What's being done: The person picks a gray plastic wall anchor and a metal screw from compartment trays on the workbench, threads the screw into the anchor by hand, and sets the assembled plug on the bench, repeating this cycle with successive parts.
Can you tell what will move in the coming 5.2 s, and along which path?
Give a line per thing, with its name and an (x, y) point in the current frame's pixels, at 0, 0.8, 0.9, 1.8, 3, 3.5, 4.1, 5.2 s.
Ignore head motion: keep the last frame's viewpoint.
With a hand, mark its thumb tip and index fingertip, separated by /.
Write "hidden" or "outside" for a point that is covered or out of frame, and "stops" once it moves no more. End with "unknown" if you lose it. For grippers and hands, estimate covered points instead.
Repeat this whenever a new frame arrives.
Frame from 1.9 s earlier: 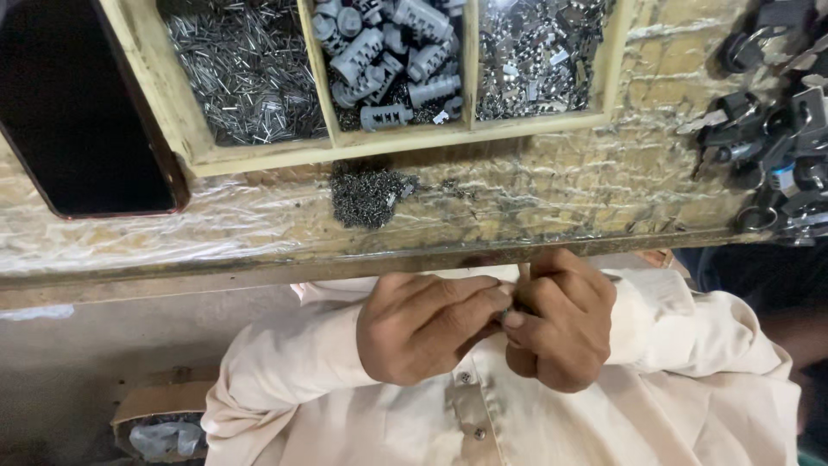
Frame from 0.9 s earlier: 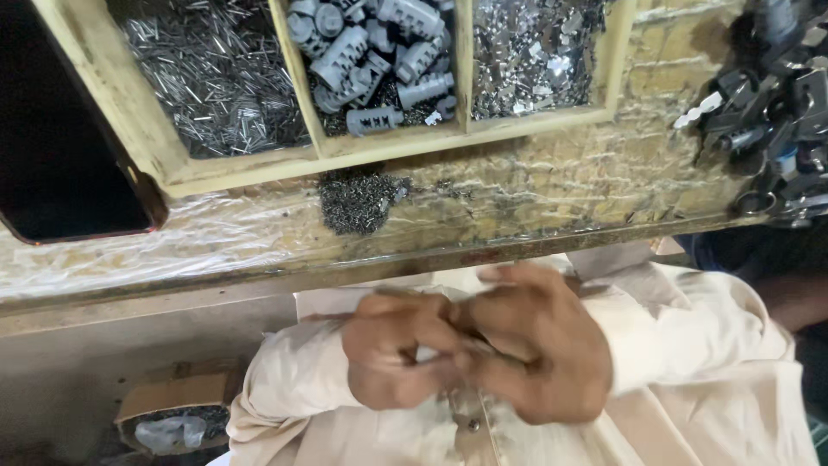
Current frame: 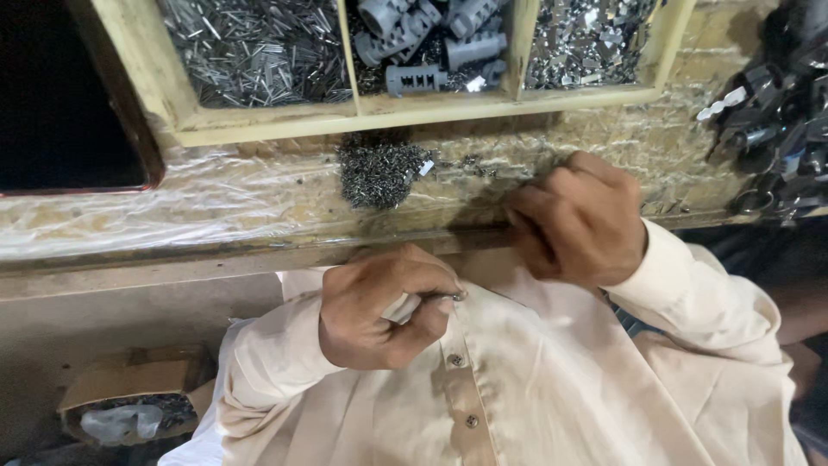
tiny metal lock piece: (454, 296) (443, 299) (445, 306) (477, 287) (440, 329) (473, 285) (479, 284) (446, 258)
left hand: (448, 298)/(448, 284) (434, 299)/(442, 288) (440, 305)/(443, 290) (461, 296)/(457, 284) (446, 325)/(452, 314) (457, 291)/(456, 285) (463, 292)/(464, 282) (435, 263)/(439, 245)
right hand: (516, 211)/(519, 197) (529, 218)/(533, 202) (553, 246)/(547, 234) (503, 280)/(509, 266) (497, 251)/(541, 251) (504, 289)/(515, 279) (506, 283)/(513, 276) (421, 43)/outside

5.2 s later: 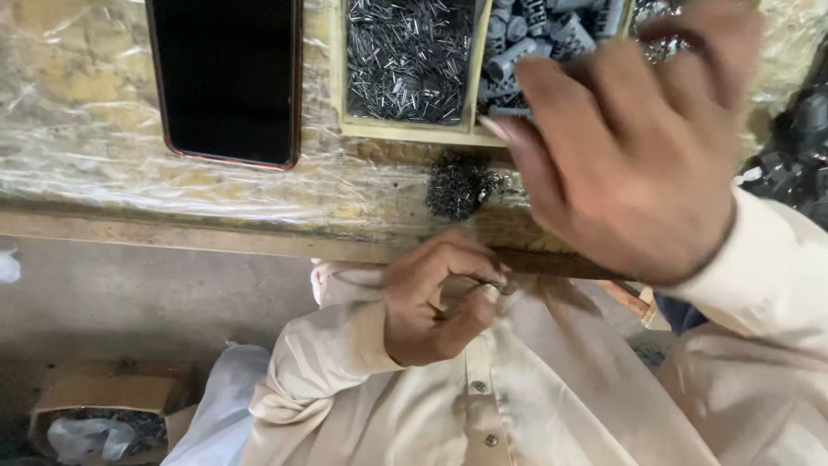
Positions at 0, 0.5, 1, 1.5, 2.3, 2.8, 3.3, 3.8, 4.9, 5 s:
gray slotted plastic cylinder: hidden (505, 304) (524, 331) (525, 341) (507, 284) (510, 284) (513, 283) hidden (508, 298) (511, 297)
small blue cap: hidden hidden hidden hidden hidden hidden (521, 286) (508, 300) (557, 298) (562, 297)
tiny metal lock piece: (493, 283) (488, 321) hidden hidden hidden hidden hidden hidden hidden hidden
left hand: (483, 286)/(487, 272) (474, 324)/(478, 324) (503, 332)/(504, 322) (500, 336)/(491, 331) (493, 287)/(491, 287) (490, 295)/(493, 290) (489, 284)/(493, 275) (489, 299)/(480, 241) (495, 305)/(501, 269) (495, 302)/(519, 278)
right hand: (518, 102)/(512, 51) (504, 323)/(509, 298) (533, 337)/(522, 313) (539, 333)/(518, 336) (725, 10)/(727, 5) (629, 195)/(623, 187) (525, 303)/(542, 270) (508, 315)/(529, 283) (552, 318)/(575, 282) (562, 314)/(583, 279)

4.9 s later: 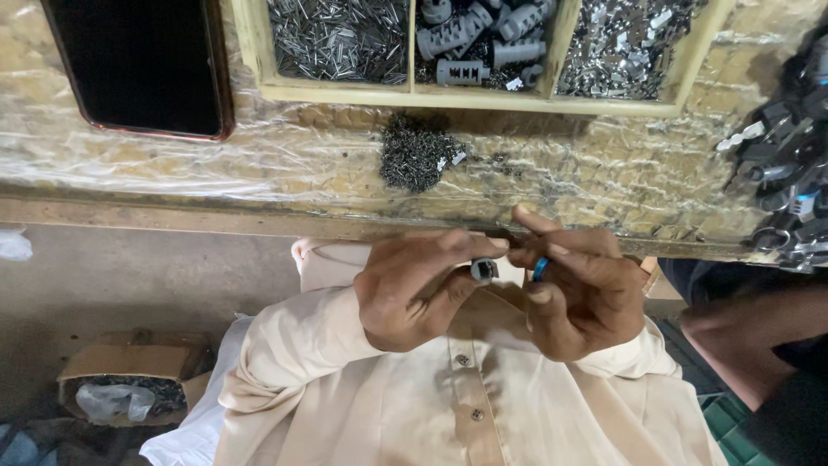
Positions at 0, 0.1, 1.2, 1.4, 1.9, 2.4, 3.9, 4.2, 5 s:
gray slotted plastic cylinder: (484, 271) (489, 269) (481, 324) (471, 314) (447, 281) (455, 273) hidden hidden hidden
small blue cap: (540, 269) (545, 267) (511, 336) (477, 316) (454, 285) (462, 275) hidden hidden hidden
left hand: (474, 278)/(471, 241) (475, 274)/(494, 249) (479, 353)/(491, 321) (475, 325)/(478, 305) (459, 294)/(458, 263) (469, 282)/(465, 254) (480, 318)/(461, 224) (476, 306)/(453, 236) (517, 403)/(535, 374)
right hand: (535, 290)/(558, 252) (545, 285)/(567, 249) (510, 354)/(536, 343) (553, 326)/(551, 290) (792, 152)/outside (754, 121)/(772, 85) unknown

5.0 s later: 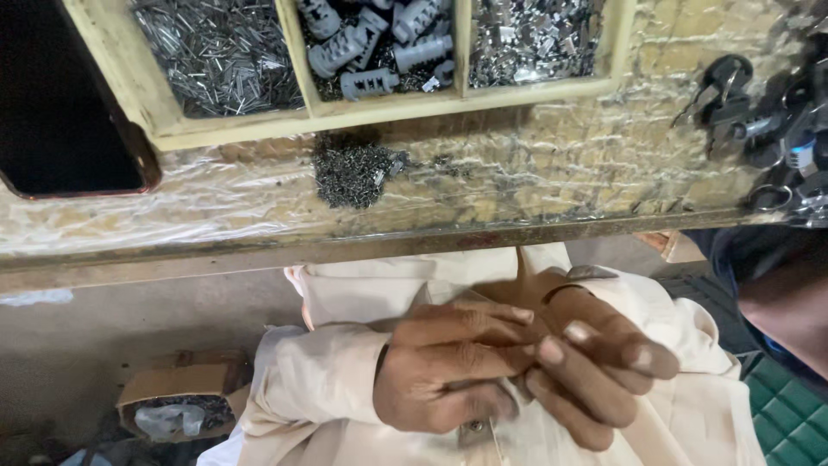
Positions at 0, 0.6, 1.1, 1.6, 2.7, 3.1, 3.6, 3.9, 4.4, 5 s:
tiny metal lock piece: hidden (463, 360) (432, 335) (434, 295) (471, 307) (440, 264) (432, 258) (441, 260) (461, 274) (459, 284)
left hand: (509, 402)/(522, 372) (431, 364)/(421, 346) (431, 323)/(431, 313) (441, 294)/(442, 283) (456, 318)/(452, 303) (433, 265)/(427, 252) (424, 266)/(420, 248) (429, 268)/(432, 261) (448, 280)/(450, 270) (451, 295)/(450, 280)
right hand: (566, 439)/(558, 422) (489, 230)/(499, 192) (541, 166)/(556, 157) (562, 175)/(567, 164) (479, 296)/(463, 288) (373, 114)/(335, 82) (377, 118)/(336, 82) (499, 266)/(500, 254) (490, 268)/(494, 259) (480, 287)/(485, 277)

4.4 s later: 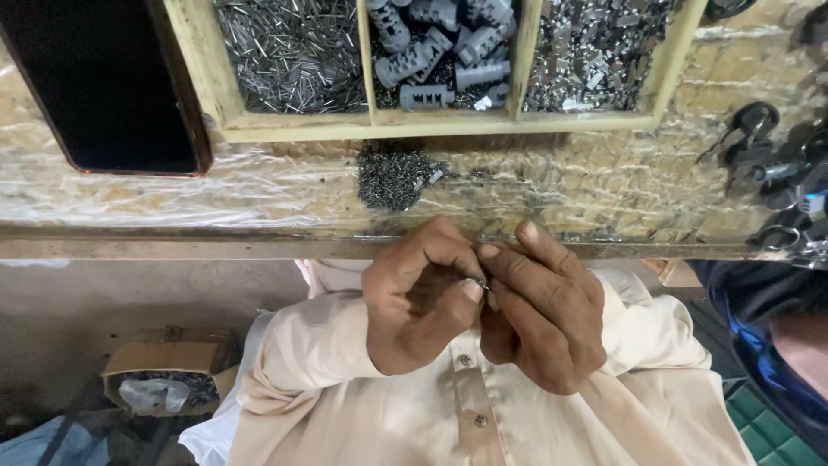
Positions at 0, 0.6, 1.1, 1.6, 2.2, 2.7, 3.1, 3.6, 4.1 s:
gray slotted plastic cylinder: hidden hidden hidden hidden (496, 275) (497, 322) (488, 299) (449, 348) (476, 268)
tiny metal lock piece: (481, 282) (477, 291) (470, 292) (444, 254) (450, 317) hidden hidden hidden hidden
left hand: (468, 287)/(471, 278) (470, 302)/(470, 287) (456, 294)/(461, 282) (432, 252)/(437, 241) (446, 314)/(454, 303) (461, 328)/(454, 316) (467, 303)/(464, 292) (453, 329)/(457, 312) (466, 279)/(466, 275)
right hand: (510, 280)/(516, 271) (496, 296)/(504, 288) (488, 292)/(500, 282) (523, 40)/outside (507, 290)/(521, 274) (519, 305)/(512, 281) (529, 291)/(518, 279) (622, 167)/(634, 120) (726, 3)/outside

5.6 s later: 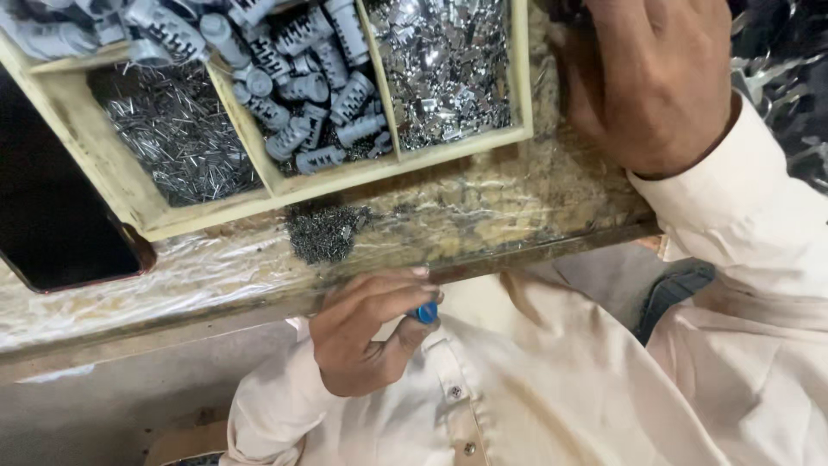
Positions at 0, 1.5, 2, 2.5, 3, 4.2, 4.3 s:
left hand: (431, 321)/(425, 295) (449, 311)/(401, 244) (448, 312)/(417, 272) (439, 322)/(424, 288) (449, 317)/(431, 285) (406, 353)/(410, 350) (400, 348)/(402, 342)
right hand: (628, 58)/(633, 29) (549, 121)/(519, 97) (529, 130)/(488, 112) (566, 120)/(540, 107) (513, 241)/(487, 225) (547, 222)/(555, 206) (524, 228)/(526, 220)

